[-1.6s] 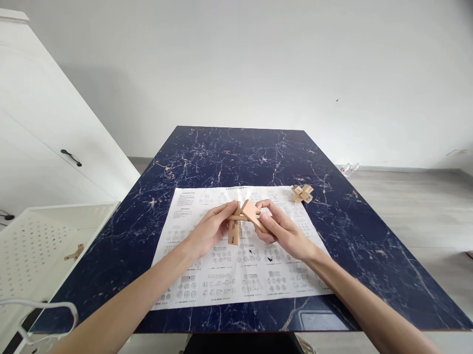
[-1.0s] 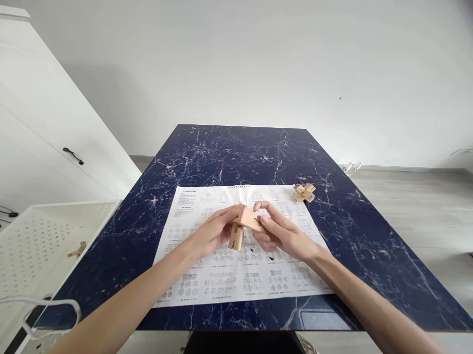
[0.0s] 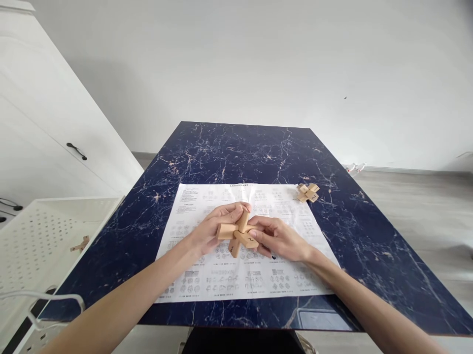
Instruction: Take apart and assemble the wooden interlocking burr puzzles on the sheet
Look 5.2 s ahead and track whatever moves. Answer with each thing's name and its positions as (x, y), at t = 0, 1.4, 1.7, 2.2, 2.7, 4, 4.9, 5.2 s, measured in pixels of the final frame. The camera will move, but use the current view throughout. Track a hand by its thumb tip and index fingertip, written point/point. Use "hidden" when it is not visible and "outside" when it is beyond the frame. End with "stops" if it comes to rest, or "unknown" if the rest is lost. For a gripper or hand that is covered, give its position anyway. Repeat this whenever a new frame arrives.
brown wooden cross puzzle: (240, 234) (290, 184) stops
left hand: (246, 206)/(251, 217) (230, 192)/(225, 200) (233, 192)/(227, 205) stops
right hand: (247, 233)/(245, 238) (250, 217)/(251, 222) (248, 225)/(245, 229) (248, 226)/(244, 230) (249, 226)/(244, 230) (250, 221)/(247, 226) (306, 183)/(312, 179) (322, 177)/(325, 178)

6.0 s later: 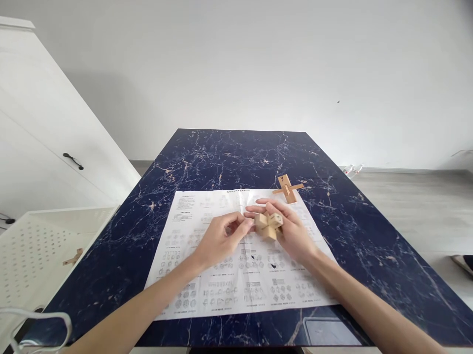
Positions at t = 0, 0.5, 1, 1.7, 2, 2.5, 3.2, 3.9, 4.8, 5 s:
pale wooden burr puzzle: (268, 224) (253, 219) (250, 214) (248, 217) (249, 222) (248, 225) (247, 224) (242, 231) hidden hidden
pale notched wooden block: hidden hidden hidden hidden hidden hidden hidden (248, 230) (191, 197) (191, 197)
left hand: (254, 220)/(248, 236) (247, 211)/(244, 233) (248, 213)/(252, 217) (255, 233)/(252, 204) (259, 242)/(255, 207) (255, 241)/(260, 220) (259, 251)/(258, 207) (262, 253)/(260, 219) (246, 216)/(245, 218) (250, 227)/(248, 223)
right hand: (268, 203)/(257, 204) (263, 211)/(255, 208) (261, 218)/(259, 213) (256, 221)/(255, 222) (259, 224)/(263, 232) (260, 228)/(260, 233) (260, 228)/(258, 227) (250, 239)/(255, 247) (251, 227)/(259, 237) (252, 224)/(264, 239)

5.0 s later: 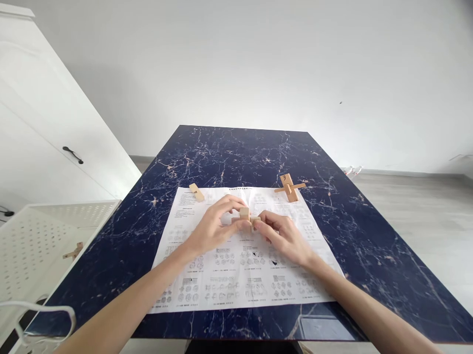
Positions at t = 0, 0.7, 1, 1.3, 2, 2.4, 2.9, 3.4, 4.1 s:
pale narrow-necked wooden key piece: (253, 222) (260, 199) (255, 203) (252, 205) (211, 196) (216, 184) (215, 185) (207, 196) (202, 198)
left hand: (253, 224)/(250, 219) (212, 188)/(215, 200) (190, 187)/(188, 193) (204, 186)/(204, 182) (209, 192)/(219, 192) (222, 199)/(220, 181) (217, 197)/(218, 193) (212, 198)/(212, 188) (206, 195)/(204, 193)
right hand: (255, 221)/(266, 235) (267, 200)/(269, 218) (262, 205)/(265, 221) (259, 209)/(264, 225) (253, 218)/(254, 228) (252, 219)/(253, 228) (252, 220)/(253, 229) (252, 221)/(253, 230) (287, 197)/(289, 187)

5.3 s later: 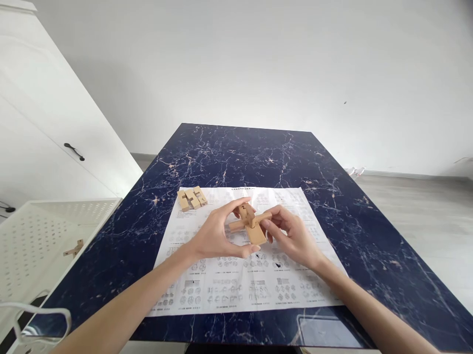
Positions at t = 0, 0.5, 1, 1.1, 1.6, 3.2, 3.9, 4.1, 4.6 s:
brown wooden cross puzzle: (250, 223) (249, 224) (248, 225) (248, 225) (250, 218) (251, 216) (251, 215) (256, 219) (259, 224)
left hand: (257, 250)/(254, 199) (255, 249)/(255, 215) (255, 252)/(255, 212) (255, 254)/(255, 212) (254, 236)/(254, 196) (251, 219)/(259, 220) (255, 226)/(254, 203) (261, 229)/(259, 205) (264, 235)/(264, 213)
right hand: (263, 221)/(260, 224) (258, 231)/(260, 240) (258, 233)/(263, 245) (258, 233)/(262, 244) (262, 227)/(260, 235) (265, 222)/(261, 218) (261, 227)/(263, 211) (247, 241)/(264, 196) (252, 237)/(259, 199)

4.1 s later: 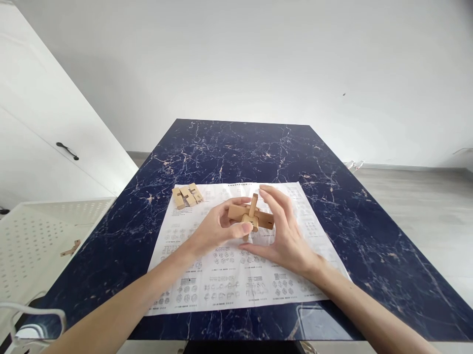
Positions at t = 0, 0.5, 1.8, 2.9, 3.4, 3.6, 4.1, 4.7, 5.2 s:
brown slotted wooden slat: hidden hidden hidden (253, 206) (254, 220) (255, 220) (251, 217) (252, 199) (250, 206)
brown slotted wooden slat: hidden hidden hidden (234, 215) (249, 208) (251, 210) (239, 202) (244, 211) (249, 227)
brown slotted wooden slat: hidden hidden hidden (240, 228) hidden hidden hidden hidden (256, 218)
left hand: (256, 226)/(255, 202) (259, 233)/(260, 210) (247, 212)/(248, 197) (239, 196)/(224, 222) (244, 205)/(242, 224) (242, 211)/(240, 226) (226, 199)/(247, 202) (247, 209)/(245, 215) (253, 227)/(246, 221)
right hand: (243, 238)/(258, 192) (248, 234)/(253, 196) (262, 210)/(258, 224) (264, 200)/(265, 215) (252, 225)/(254, 230) (251, 225)/(260, 239) (251, 223)/(259, 236) (266, 201)/(266, 212) (263, 207)/(253, 207)

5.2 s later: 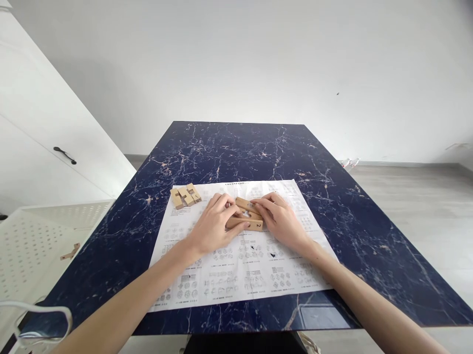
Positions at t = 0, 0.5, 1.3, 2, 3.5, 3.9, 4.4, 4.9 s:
brown slotted wooden slat: (247, 205) (231, 205) (218, 215) (184, 224) (177, 232) stops
brown slotted wooden slat: (246, 224) (253, 234) (240, 247) (167, 249) (161, 262) stops
brown slotted wooden slat: (253, 215) (252, 223) (215, 225) (181, 238) (175, 247) stops
left hand: (249, 224)/(243, 219) (254, 233)/(261, 206) (254, 248)/(257, 220) (185, 250)/(178, 215) (149, 279)/(154, 267) (148, 284)/(154, 268) stops
right hand: (259, 205)/(249, 205) (257, 207)/(247, 209) (260, 201)/(258, 201) (258, 204)/(255, 206) (283, 274)/(281, 277) (287, 274)/(283, 275) (291, 277)/(285, 274) (292, 278)/(287, 275)

